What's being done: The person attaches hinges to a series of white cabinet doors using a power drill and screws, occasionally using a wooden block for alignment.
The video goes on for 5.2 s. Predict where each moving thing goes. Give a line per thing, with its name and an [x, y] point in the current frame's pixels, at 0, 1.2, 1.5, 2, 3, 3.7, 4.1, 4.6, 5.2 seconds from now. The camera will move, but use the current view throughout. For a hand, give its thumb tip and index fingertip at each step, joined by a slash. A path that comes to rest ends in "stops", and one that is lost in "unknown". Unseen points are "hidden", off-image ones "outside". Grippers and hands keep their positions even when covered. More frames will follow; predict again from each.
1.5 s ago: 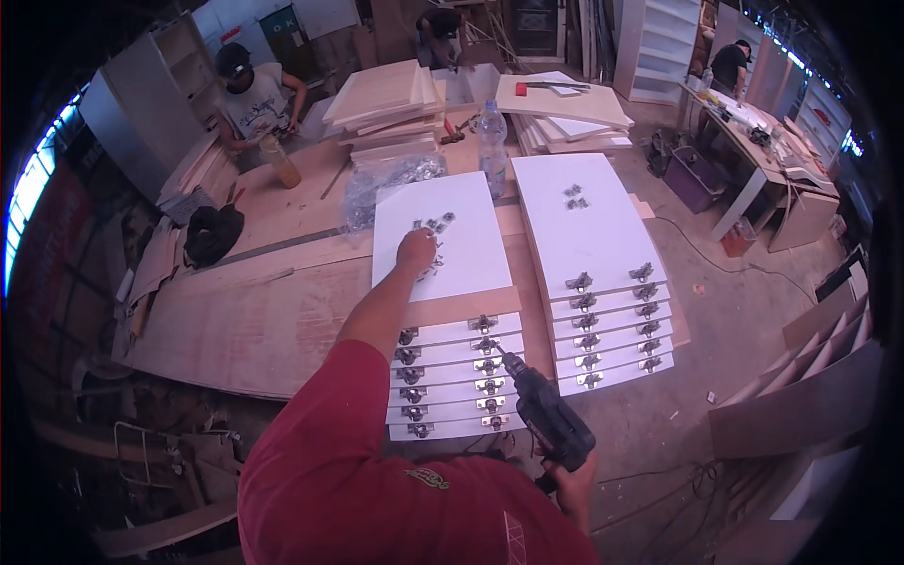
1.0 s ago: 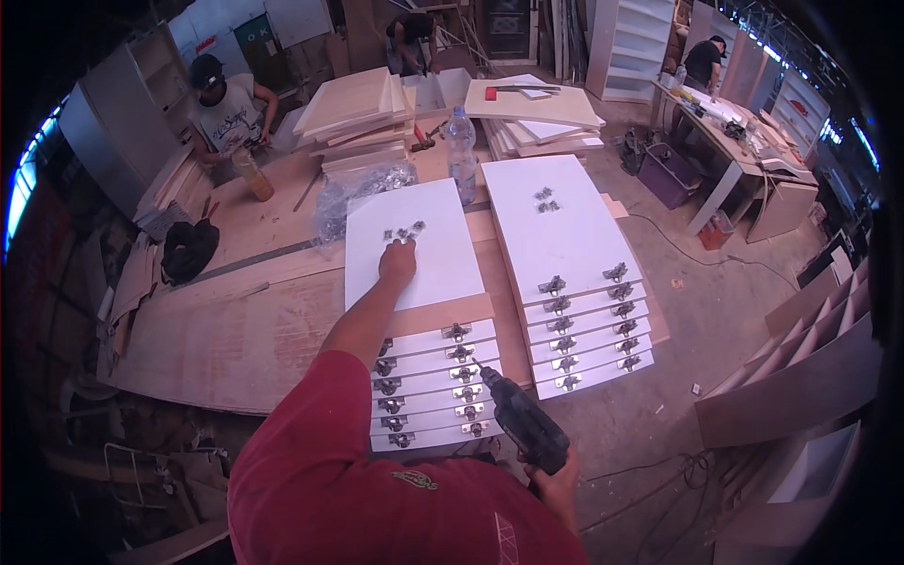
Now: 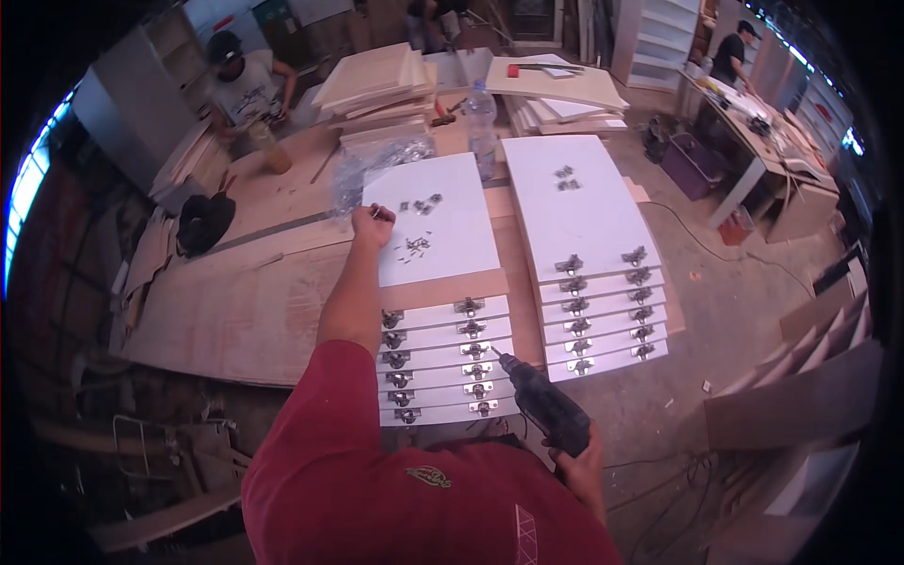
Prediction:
dark corded power drill: [551, 408] [551, 397] [533, 394] [544, 406] [566, 317] [542, 309] [541, 309] [534, 305] [520, 307]
small metal screw: hidden [458, 321] [451, 334] [463, 354] [483, 295] [475, 305] [476, 305] [472, 301] [470, 300]
left hand: [371, 202]/[372, 205] [449, 301]/[451, 302] [440, 327]/[450, 334] [457, 345]/[464, 349] [452, 337]/[446, 280] stops
right hand: [552, 452]/[566, 420] [560, 443]/[577, 410] [544, 443]/[557, 406] [557, 456]/[572, 418] [579, 360]/[592, 328] [550, 327]/[568, 303] [548, 328]/[567, 305] [544, 326]/[555, 293] [532, 325]/[537, 288]

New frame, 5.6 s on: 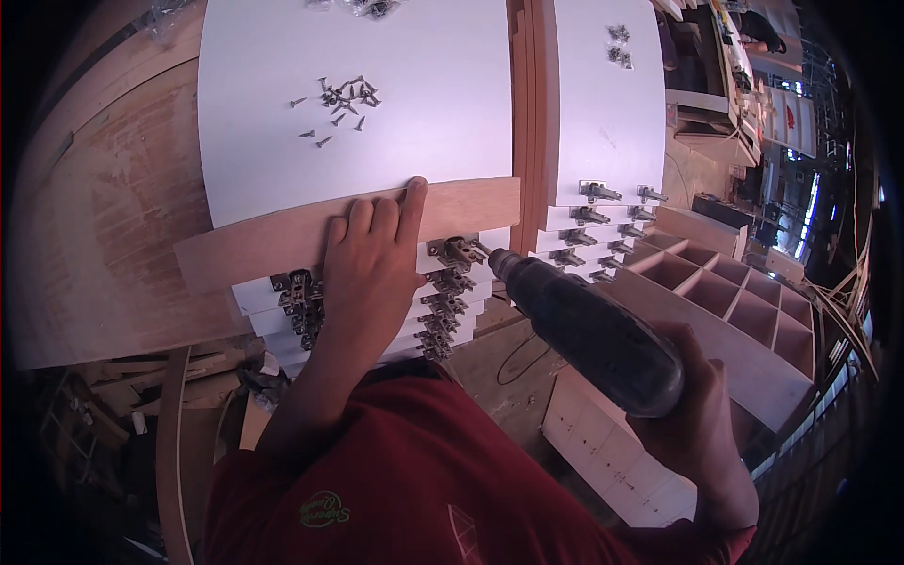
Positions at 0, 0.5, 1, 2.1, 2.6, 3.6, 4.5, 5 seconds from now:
dark corded power drill: [590, 332] [586, 324] [583, 311] [562, 403] [552, 416] [547, 392] [580, 382] [572, 356]
small metal screw: hidden hidden hidden [413, 255] [398, 289] [475, 328] [433, 293] [431, 267]
left hand: [414, 272]/[416, 184] [414, 277]/[415, 185] [411, 274]/[401, 180] [404, 261]/[409, 250] [380, 275]/[394, 292] [462, 331]/[479, 320] [386, 203]/[406, 163] [400, 215]/[421, 176]
right hand: [618, 392]/[643, 331] [623, 370]/[644, 317] [638, 334]/[642, 282] [550, 432]/[570, 397] [545, 439]/[562, 401] [536, 432]/[552, 393] [596, 455]/[616, 398] [600, 435]/[619, 369]

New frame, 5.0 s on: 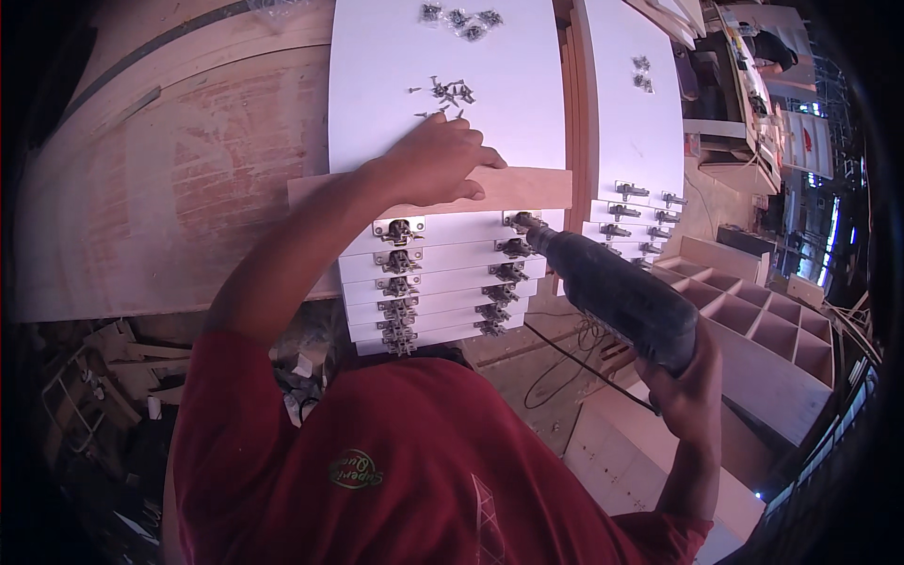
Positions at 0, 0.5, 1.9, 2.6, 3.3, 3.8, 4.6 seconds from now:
dark corded power drill: [621, 294] [618, 287] [614, 264] [594, 270] [613, 360] [550, 405] [513, 392]
small metal screw: hidden hidden hidden hidden [463, 101] [419, 294] [397, 305]
left hand: [478, 194]/[494, 166] [477, 194]/[494, 165] [476, 195]/[493, 164] [473, 195]/[492, 166] [437, 112]/[455, 94] [410, 285]/[421, 275] [379, 300]/[395, 280]
right hand: [651, 361]/[659, 305] [645, 354]/[655, 303] [660, 312]/[663, 255] [642, 303]/[648, 251] [607, 411]/[633, 365] [547, 440]/[563, 404] [509, 446]/[520, 398]

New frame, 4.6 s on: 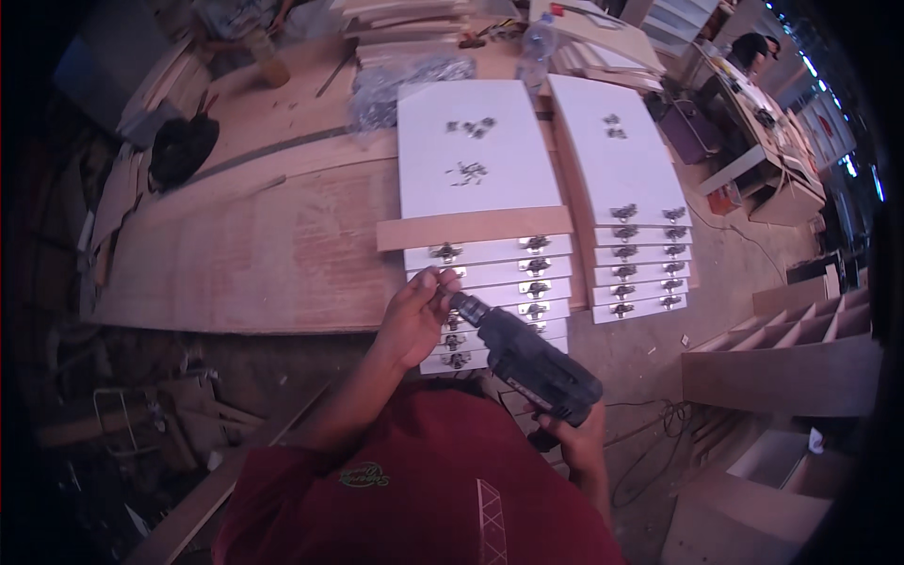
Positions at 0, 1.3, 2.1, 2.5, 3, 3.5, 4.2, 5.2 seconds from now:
dark corded power drill: [537, 363] [534, 264] [547, 271] [523, 268] [511, 255] [502, 251] [497, 245] [528, 367]
small metal screw: [439, 285] [457, 246] [465, 255] [456, 247] [449, 242] [445, 238] hidden hidden
left hand: [426, 277]/[438, 269] [459, 246]/[470, 218] stops
right hand: [539, 417]/[548, 376] [556, 292]/[566, 251] [556, 304]/[574, 286] [537, 298]/[553, 247] [535, 273]/[536, 234] [526, 267]/[526, 225] [530, 244]/[521, 211] [515, 417]/[544, 390]

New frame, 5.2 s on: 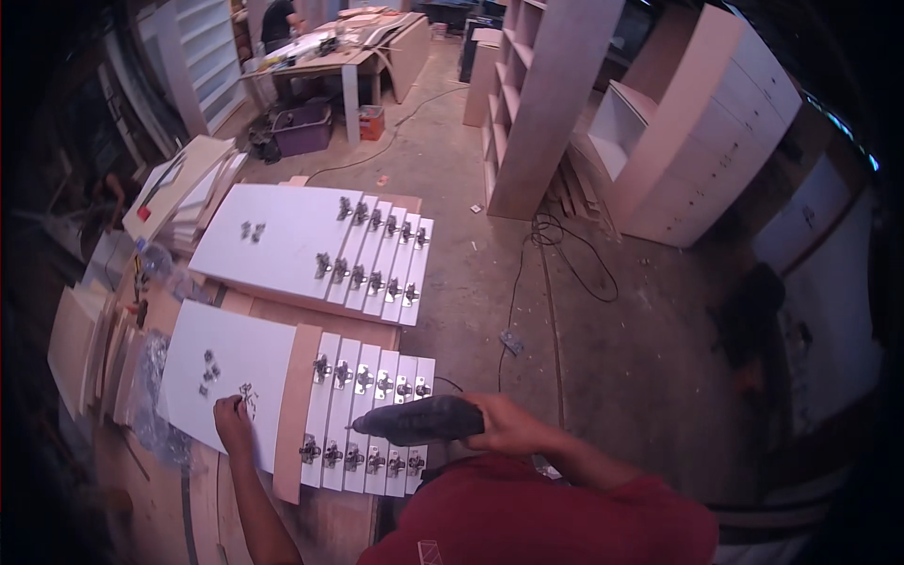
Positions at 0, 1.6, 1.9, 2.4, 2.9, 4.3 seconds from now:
dark corded power drill: [421, 420] [458, 373] [484, 364] [495, 365] [493, 384] [384, 479]
small metal screw: hidden hidden hidden hidden [198, 428] [371, 543]
left hand: [241, 406]/[238, 399] [212, 399]/[211, 404] [255, 373]/[254, 382] [258, 350]/[265, 352] [193, 417]/[190, 412] [364, 551]/[368, 538]
right hand: [466, 442]/[448, 408] [483, 392]/[471, 371] [500, 388]/[494, 368] [511, 390]/[505, 369] [527, 399]/[511, 373] [394, 513]/[372, 520]

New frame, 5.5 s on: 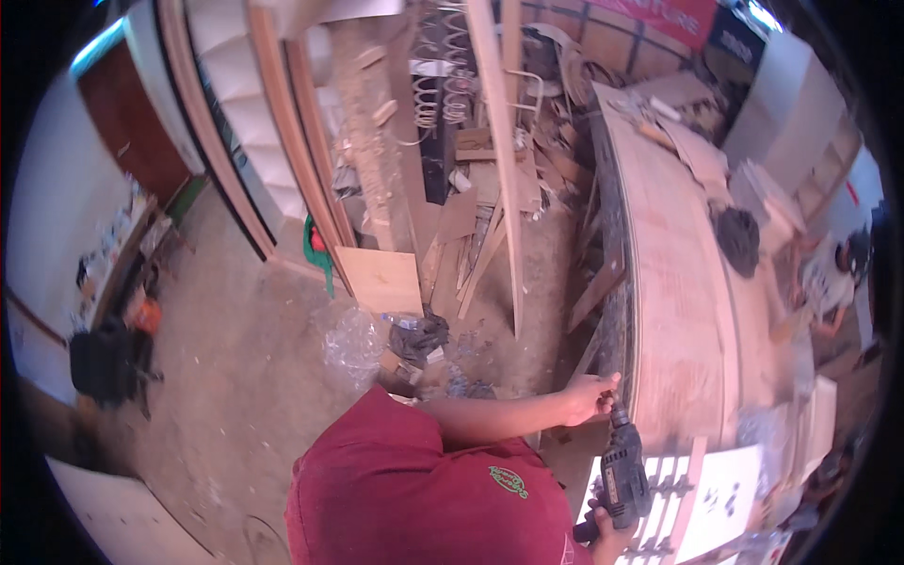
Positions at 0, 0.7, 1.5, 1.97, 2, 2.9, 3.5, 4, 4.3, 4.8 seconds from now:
dark corded power drill: [623, 475] [632, 538] [657, 523] [689, 521] [689, 521] [695, 516] [708, 506] [708, 505] [709, 506] [704, 513]
small metal screw: [614, 390] [655, 474] [669, 472] [690, 470] [689, 470] [687, 468] hidden hidden hidden hidden
left hand: [618, 375]/[613, 390] [660, 467]/[656, 475] [671, 468]/[669, 477] [661, 456]/[651, 465] [661, 453]/[651, 462] [641, 439]/[643, 448] [667, 473]/[672, 476] [667, 472]/[670, 477] [664, 472]/[668, 474] [691, 468]/[698, 468]
right hand: [598, 507]/[610, 493] [610, 547]/[620, 557] [661, 532]/[661, 551] [700, 524]/[693, 545] [700, 524]/[692, 544] [706, 520]/[699, 534] [718, 512]/[716, 522] [719, 512]/[717, 521] [717, 515]/[722, 522] [706, 524]/[723, 530]

